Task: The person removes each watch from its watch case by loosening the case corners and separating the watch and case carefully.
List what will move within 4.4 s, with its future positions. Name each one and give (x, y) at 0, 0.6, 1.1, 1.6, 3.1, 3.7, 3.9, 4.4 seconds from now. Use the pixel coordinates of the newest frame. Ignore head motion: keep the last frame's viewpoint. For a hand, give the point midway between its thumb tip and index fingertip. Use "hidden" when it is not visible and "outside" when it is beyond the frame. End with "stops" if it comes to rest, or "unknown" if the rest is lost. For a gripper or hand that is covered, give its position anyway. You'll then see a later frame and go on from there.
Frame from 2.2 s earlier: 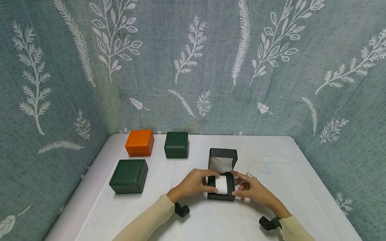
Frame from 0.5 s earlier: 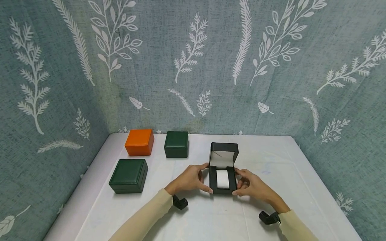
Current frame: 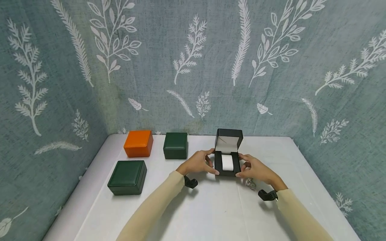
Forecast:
white watch cushion: (227, 163) (229, 155) (234, 152) stops
black watch case: (228, 154) (229, 147) (234, 144) stops
left hand: (211, 159) (214, 152) (220, 150) (221, 149) (215, 159) (205, 171) (202, 174) (198, 175)
right hand: (231, 163) (233, 155) (238, 153) (239, 153) (242, 162) (234, 172) (234, 175) (231, 178)

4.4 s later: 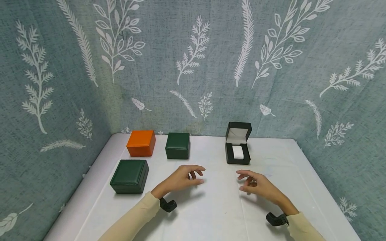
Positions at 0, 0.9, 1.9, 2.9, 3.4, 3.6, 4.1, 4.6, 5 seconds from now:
left hand: (200, 175) (157, 153) (111, 159) (115, 162) (116, 162) (116, 162) (114, 166) (114, 172) (118, 171)
right hand: (233, 179) (210, 178) (174, 183) (143, 187) (137, 187) (137, 184) (138, 181) (139, 182) (144, 178)

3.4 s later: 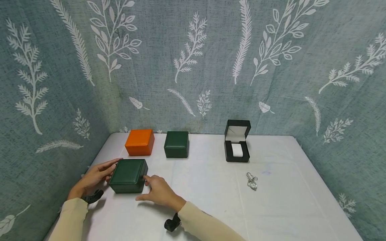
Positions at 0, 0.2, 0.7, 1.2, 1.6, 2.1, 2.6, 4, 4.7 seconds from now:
large green watch case: (128, 176) (128, 176) (128, 176) (129, 176) (133, 175) (150, 173) (174, 176) (208, 188) (208, 188)
left hand: (114, 161) (114, 162) (113, 166) (113, 171) (116, 171) (134, 169) (159, 170) (191, 181) (190, 185)
right hand: (136, 187) (136, 184) (137, 181) (138, 181) (142, 178) (159, 177) (182, 180) (216, 192) (217, 186)

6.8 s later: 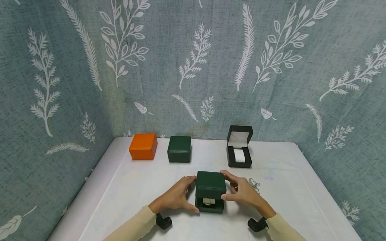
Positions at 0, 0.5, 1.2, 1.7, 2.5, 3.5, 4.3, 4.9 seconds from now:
right hand: (215, 182) (216, 178) (218, 171) (224, 173) (219, 169) (215, 190) stops

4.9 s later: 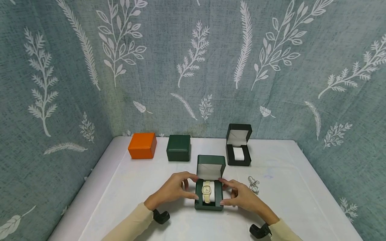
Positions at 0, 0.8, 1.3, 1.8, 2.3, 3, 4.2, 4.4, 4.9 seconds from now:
left hand: (194, 187) (200, 191) (201, 192) (201, 191) (201, 191) (201, 193) (203, 189) (204, 189) (206, 188)

